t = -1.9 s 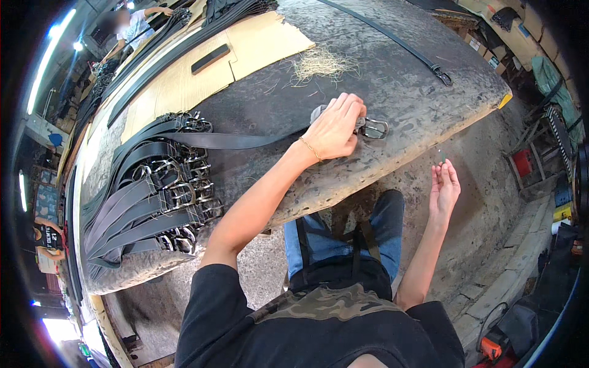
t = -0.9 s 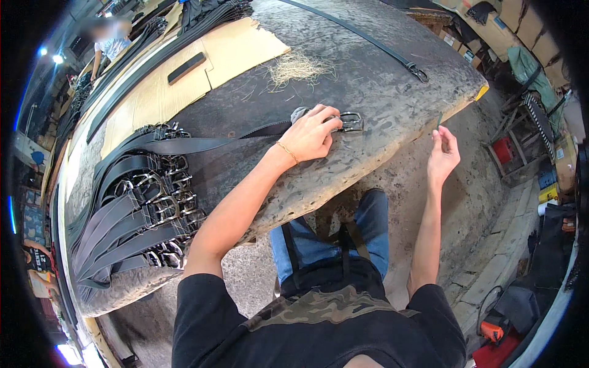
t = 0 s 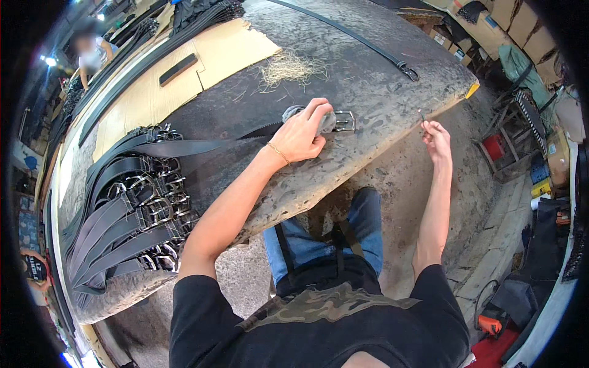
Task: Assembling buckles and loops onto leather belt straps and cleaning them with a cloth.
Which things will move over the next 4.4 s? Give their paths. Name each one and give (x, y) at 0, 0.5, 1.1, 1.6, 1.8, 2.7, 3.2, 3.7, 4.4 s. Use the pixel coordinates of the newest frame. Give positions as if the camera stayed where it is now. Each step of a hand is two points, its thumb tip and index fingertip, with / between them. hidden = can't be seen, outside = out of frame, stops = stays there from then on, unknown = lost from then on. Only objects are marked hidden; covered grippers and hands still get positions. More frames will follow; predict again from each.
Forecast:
gray cloth: (308, 118) (323, 118) (434, 164) (313, 231) (309, 235) (309, 236) (321, 219) (287, 205) (197, 72)
green smoldering incense stick: (422, 117) (437, 141) (470, 188) (429, 119) hidden hidden (409, 115) stops
black leather belt with metal buckle: (184, 147) (194, 149) (194, 149) (194, 149) (194, 149) (194, 149) (179, 140) (163, 166) (274, 44)
left hand: (316, 135)/(329, 115) (308, 124)/(327, 102) (426, 156)/(434, 153) (310, 227)/(313, 219) (305, 234)/(307, 225) (299, 236)/(301, 232) (319, 201)/(322, 199) (255, 171)/(265, 164) (133, 42)/(150, 45)
right hand: (426, 122)/(428, 121) (441, 151)/(441, 145) (475, 188)/(476, 186) (429, 113)/(425, 105) (413, 109)/(408, 104) (376, 117)/(373, 104) (338, 136)/(337, 129) (398, 182)/(387, 178) (492, 198)/(486, 184)

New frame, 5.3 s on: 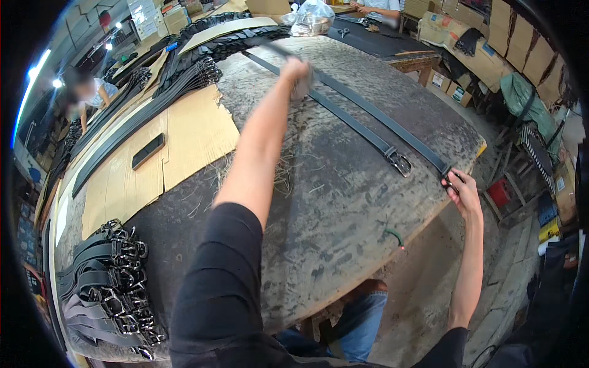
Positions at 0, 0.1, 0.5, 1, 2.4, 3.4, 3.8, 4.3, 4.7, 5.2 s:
gray cloth: (302, 87) hidden hidden hidden hidden (317, 101) (306, 107) (341, 116) (308, 108) (309, 100)
black leather belt with metal buckle: (354, 97) (379, 107) (357, 98) (363, 102) (349, 108) (337, 91) (324, 87) (352, 105) (353, 109) (358, 113)
left hand: (334, 68)/(323, 72) (347, 92)/(335, 92) (342, 97)/(338, 97) (350, 101)/(343, 99) (331, 103)/(315, 98) (340, 107)/(341, 96) (339, 101)/(335, 95) (339, 95)/(341, 94) (339, 98)/(327, 93) (349, 107)/(343, 95)
right hand: (462, 183)/(460, 180) (464, 185)/(463, 183) (428, 152)/(432, 143) (426, 164)/(427, 151) (421, 168)/(421, 157) (351, 108)/(354, 101) (347, 111)/(346, 104) (353, 112)/(360, 109) (366, 114)/(371, 115) (432, 184)/(433, 175)

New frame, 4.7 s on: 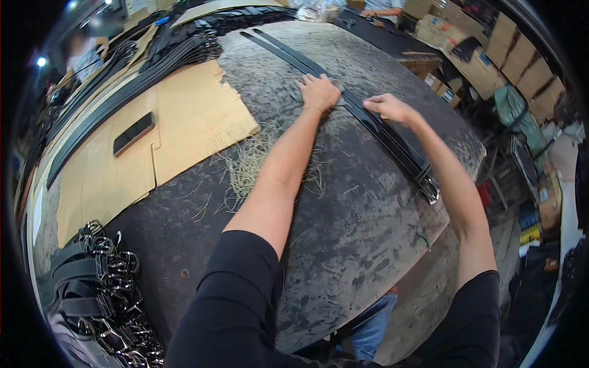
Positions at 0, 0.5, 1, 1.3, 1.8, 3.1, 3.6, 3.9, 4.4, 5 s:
gray cloth: (300, 92) (303, 83) hidden hidden hidden outside (268, 367) (293, 324) (274, 328) (279, 326)
green smoldering incense stick: (425, 239) (425, 239) (425, 239) (425, 239) (425, 239) (425, 239) (425, 239) (416, 226) (451, 233) (441, 231)
black leather belt with metal buckle: (348, 96) (366, 103) (374, 112) (359, 99) stops
black leather belt with metal buckle: hidden hidden hidden hidden hidden (87, 294) (160, 322) stops
left hand: (338, 84)/(323, 77) (349, 95)/(341, 81) (344, 95)/(345, 85) (340, 85)/(338, 81) (457, 347)/(453, 332) outside/(244, 365) outside (306, 341)/(299, 330) (289, 350)/(298, 339) (295, 350)/(299, 341)
right hand: (370, 105)/(372, 105) (436, 182)/(435, 173) (436, 184)/(434, 175) (441, 160)/(439, 157) (526, 172)/(522, 162) (261, 251)/(260, 228) (441, 227)/(443, 212) (419, 228)/(420, 221) (453, 218)/(453, 214) (450, 216)/(449, 206)

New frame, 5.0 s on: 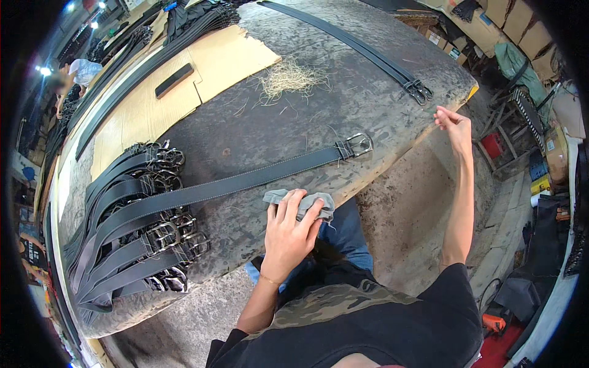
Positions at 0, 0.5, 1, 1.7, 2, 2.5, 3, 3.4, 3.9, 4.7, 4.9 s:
gray cloth: (302, 202) (303, 202) (360, 198) (339, 172) (331, 162) (332, 172) (335, 174) hidden hidden hidden (295, 165)
green smoldering incense stick: (430, 123) (423, 122) (440, 123) (445, 129) (404, 105) (349, 117) (348, 141) (347, 141) (348, 141) (357, 122) (354, 124)
black leather belt with metal buckle: (198, 193) (198, 193) (198, 193) (198, 193) (192, 195) (207, 193) (220, 190) (224, 187) (217, 191) (204, 192) (200, 194)
left hand: (317, 223)/(320, 202) (317, 220)/(321, 200) (352, 210)/(372, 200) (372, 183)/(360, 190) (338, 141)/(331, 130) (333, 150)/(331, 148) (335, 153)/(334, 149) unknown
right hand: (437, 113)/(436, 107) (424, 133)/(423, 128) (432, 133)/(435, 128) (448, 136)/(446, 131) (409, 114)/(407, 108) (358, 119)/(356, 117) (357, 147)/(360, 141) (357, 148)/(359, 141) (357, 144)/(359, 139) (365, 124)/(363, 121) (364, 127)/(361, 124)

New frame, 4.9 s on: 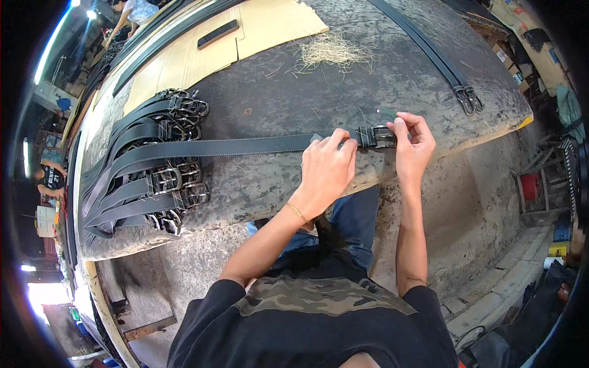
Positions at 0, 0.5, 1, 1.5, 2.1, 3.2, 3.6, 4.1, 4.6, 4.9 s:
gray cloth: (316, 140) (318, 141) (318, 140) (318, 140) (352, 145) (345, 155) (348, 152) (342, 154) (339, 160) (338, 161)
green smoldering incense stick: (387, 113) (367, 144) (366, 144) (371, 141) (384, 135) (385, 139) (385, 138) (377, 134) (368, 129) (365, 130)
left hand: (358, 152)/(353, 146) (352, 150)/(352, 147) (353, 151)/(352, 147) (352, 149)/(351, 145) (365, 149)/(365, 125) (361, 149)/(367, 128) (359, 145)/(369, 129) (353, 134)/(356, 131) (345, 135)/(345, 129) (346, 135)/(345, 130)
right hand: (398, 120)/(397, 116) (378, 143)/(382, 139) (377, 144)/(381, 140) (380, 140)/(382, 137) (394, 137)/(395, 132) (391, 143)/(394, 139) (393, 140)/(394, 138) (414, 131)/(414, 129) (374, 132)/(376, 126) (373, 134)/(375, 129)

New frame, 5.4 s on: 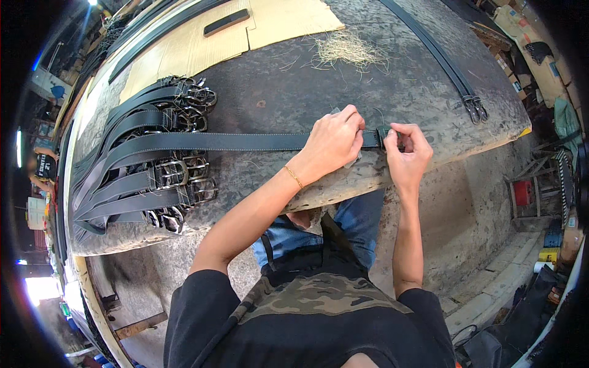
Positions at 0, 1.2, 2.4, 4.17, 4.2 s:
gray cloth: (352, 160) (325, 72) (322, 149) stops
green smoldering incense stick: (384, 128) (397, 123) (457, 138) (459, 149) (463, 149)
left hand: (359, 133)/(358, 128) (320, 47)/(318, 32) (338, 175)/(341, 144) (336, 177)/(337, 149) (337, 177)/(338, 149)
right hand: (390, 134)/(393, 128) (405, 123)/(407, 118) (455, 150)/(459, 145) (462, 154)/(464, 155) (466, 157)/(467, 157)

